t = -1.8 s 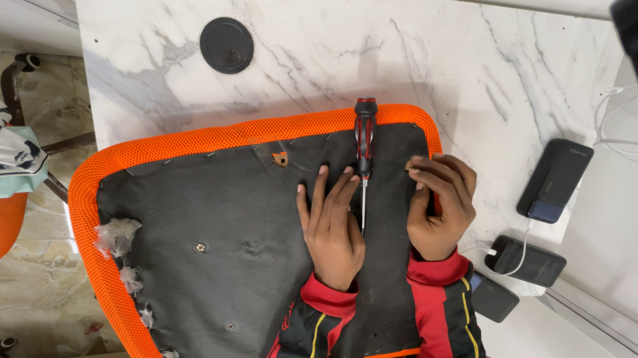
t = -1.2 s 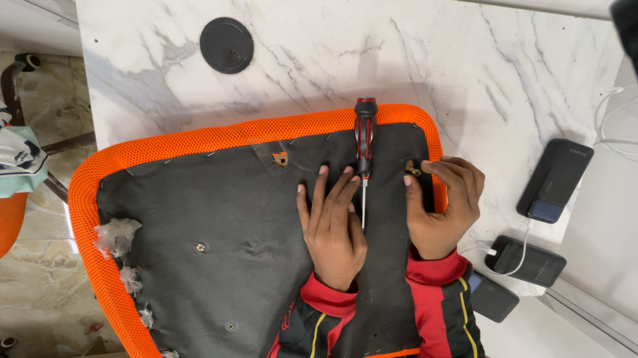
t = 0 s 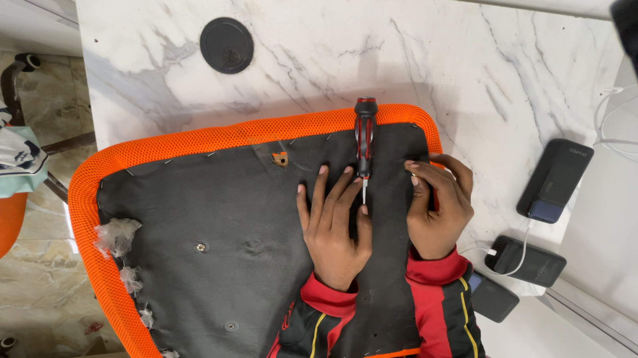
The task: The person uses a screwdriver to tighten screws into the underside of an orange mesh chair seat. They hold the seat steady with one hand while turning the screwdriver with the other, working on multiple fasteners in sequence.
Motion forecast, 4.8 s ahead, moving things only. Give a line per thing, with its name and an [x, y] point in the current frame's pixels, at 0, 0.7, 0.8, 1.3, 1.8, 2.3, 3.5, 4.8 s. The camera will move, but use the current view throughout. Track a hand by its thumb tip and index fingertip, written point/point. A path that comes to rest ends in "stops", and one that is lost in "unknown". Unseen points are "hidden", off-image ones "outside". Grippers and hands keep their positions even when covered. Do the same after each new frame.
red and black screwdriver: [365, 154] [366, 157] [367, 157] [395, 160] [441, 197] [454, 194] [409, 192] [358, 193]
brass screw: [413, 173] [436, 175] [432, 176] [403, 190] [376, 203] [400, 189] [368, 206] [340, 223]
left hand: [360, 207]/[359, 182] [373, 202]/[359, 177] [370, 203]/[356, 177] [366, 206]/[337, 181] [371, 219]/[375, 202] [370, 223]/[347, 195] [370, 216]/[368, 206] [336, 216]/[333, 213]
right hand: [417, 173]/[415, 168] [443, 172]/[450, 166] [440, 172]/[445, 168] [388, 193]/[391, 187] [382, 212]/[386, 186] [425, 199]/[414, 195] [373, 214]/[372, 200] [355, 214]/[366, 201]

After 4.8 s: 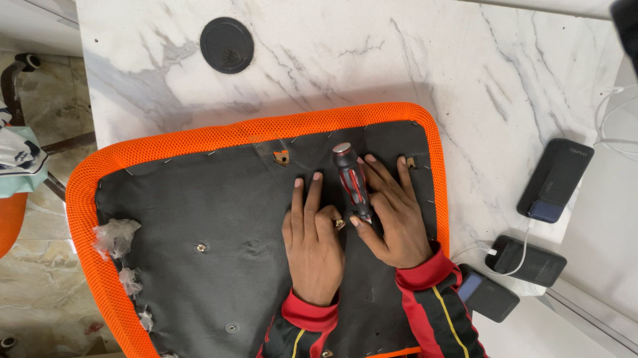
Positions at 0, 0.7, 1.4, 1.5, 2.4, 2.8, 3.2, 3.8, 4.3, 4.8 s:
orange mesh chair seat: [265, 249] [288, 227] stops
red and black screwdriver: [357, 194] [428, 168] [519, 178] [519, 178] [484, 204] [467, 227] [456, 215] [453, 215] [433, 224] [434, 226]
brass screw: [339, 224] [376, 205] [384, 195] stops
left hand: [335, 217]/[332, 214] [367, 202]/[374, 197] [375, 195]/[379, 190] [374, 194]/[382, 190] [377, 197]/[379, 191] stops
right hand: [354, 215]/[365, 202] [407, 187]/[412, 178] [444, 181]/[472, 161] [434, 182]/[471, 157] [409, 195]/[414, 184] [407, 198]/[409, 195] [393, 203]/[407, 190] [397, 207]/[401, 198] [389, 201]/[393, 191] [396, 209]/[399, 189]

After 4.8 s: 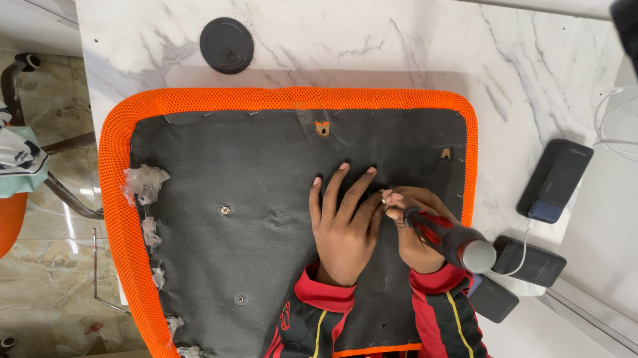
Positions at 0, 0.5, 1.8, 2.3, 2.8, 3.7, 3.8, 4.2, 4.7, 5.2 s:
red and black screwdriver: [435, 230] [438, 229] [471, 219] [454, 231] [463, 228] [469, 221] [461, 211] [455, 223] [463, 220] [456, 223]
left hand: [383, 200]/[378, 193] [382, 201]/[379, 192] [374, 203]/[378, 192] [365, 202]/[375, 184] stops
right hand: [397, 212]/[400, 192] [387, 205]/[396, 193] [397, 201]/[406, 195] [407, 210]/[407, 201] [389, 204]/[407, 198] [396, 210]/[411, 195] [399, 205]/[416, 190] [395, 206]/[400, 196] [399, 208]/[402, 193] [390, 203]/[409, 200]

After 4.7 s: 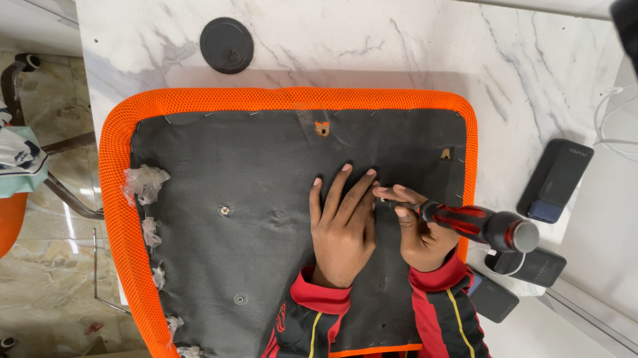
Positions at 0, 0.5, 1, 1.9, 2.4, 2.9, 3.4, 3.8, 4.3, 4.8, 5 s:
red and black screwdriver: [463, 220] [456, 223] [467, 217] [459, 198] [464, 221] [460, 218] [453, 228] [453, 224] [430, 222] [434, 228] [434, 228]
left hand: [366, 203]/[373, 188] [368, 204]/[375, 184] [367, 206]/[377, 196] [372, 204]/[377, 195] [372, 204]/[376, 197] [373, 204]/[376, 197] [374, 203]/[376, 197] [373, 203]/[376, 196] [371, 204]/[374, 198] [382, 203]/[376, 193] [379, 203]/[375, 195]
right hand: [399, 208]/[402, 193] [390, 202]/[408, 199] [394, 203]/[414, 197] [399, 200]/[406, 186] [396, 203]/[401, 192] [391, 203]/[409, 197] [384, 206]/[409, 197] [388, 203]/[405, 197] [396, 201]/[394, 195] [405, 205]/[398, 194] [386, 197]/[402, 194]

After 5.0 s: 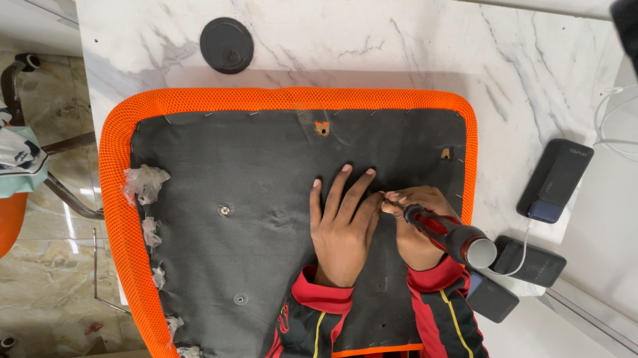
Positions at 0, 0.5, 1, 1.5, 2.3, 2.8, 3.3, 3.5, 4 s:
red and black screwdriver: [435, 228] [448, 221] [451, 223] [454, 226] [453, 237] [459, 226] [440, 237] [455, 229] [447, 227]
right hand: [386, 196]/[402, 194] [398, 201]/[398, 190] [396, 195]/[396, 196] [394, 208]/[406, 186] [421, 225]/[429, 190] [417, 215]/[433, 193] [417, 230]/[416, 196] [419, 221]/[427, 193] [403, 214]/[420, 190]

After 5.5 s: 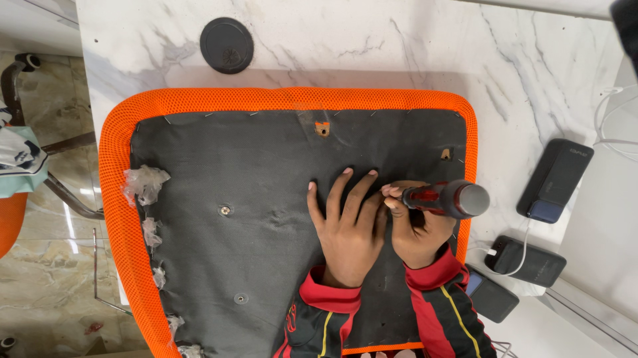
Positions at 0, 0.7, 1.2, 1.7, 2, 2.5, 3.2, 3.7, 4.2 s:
orange mesh chair seat: [289, 227] [284, 229] [288, 228] [289, 228] [288, 229] [286, 231] [263, 211] [249, 201] [252, 207]
red and black screwdriver: [431, 198] [547, 150] [556, 191] [556, 182] [532, 202] [470, 206] [469, 245] [450, 289] [512, 254]
left hand: [381, 200]/[378, 192] [375, 198]/[336, 154] [359, 206]/[372, 170] [363, 199]/[371, 170] [363, 200]/[367, 170] [366, 197]/[343, 158] [382, 194]/[352, 145] [381, 223]/[367, 171] [384, 239]/[373, 184]
right hand: [389, 193]/[395, 192] [471, 173]/[477, 169] [484, 164]/[488, 165] [483, 160]/[484, 162] [472, 165]/[467, 167] [456, 187]/[445, 174] [446, 234]/[435, 230] [422, 281]/[415, 275] [427, 219]/[423, 217]

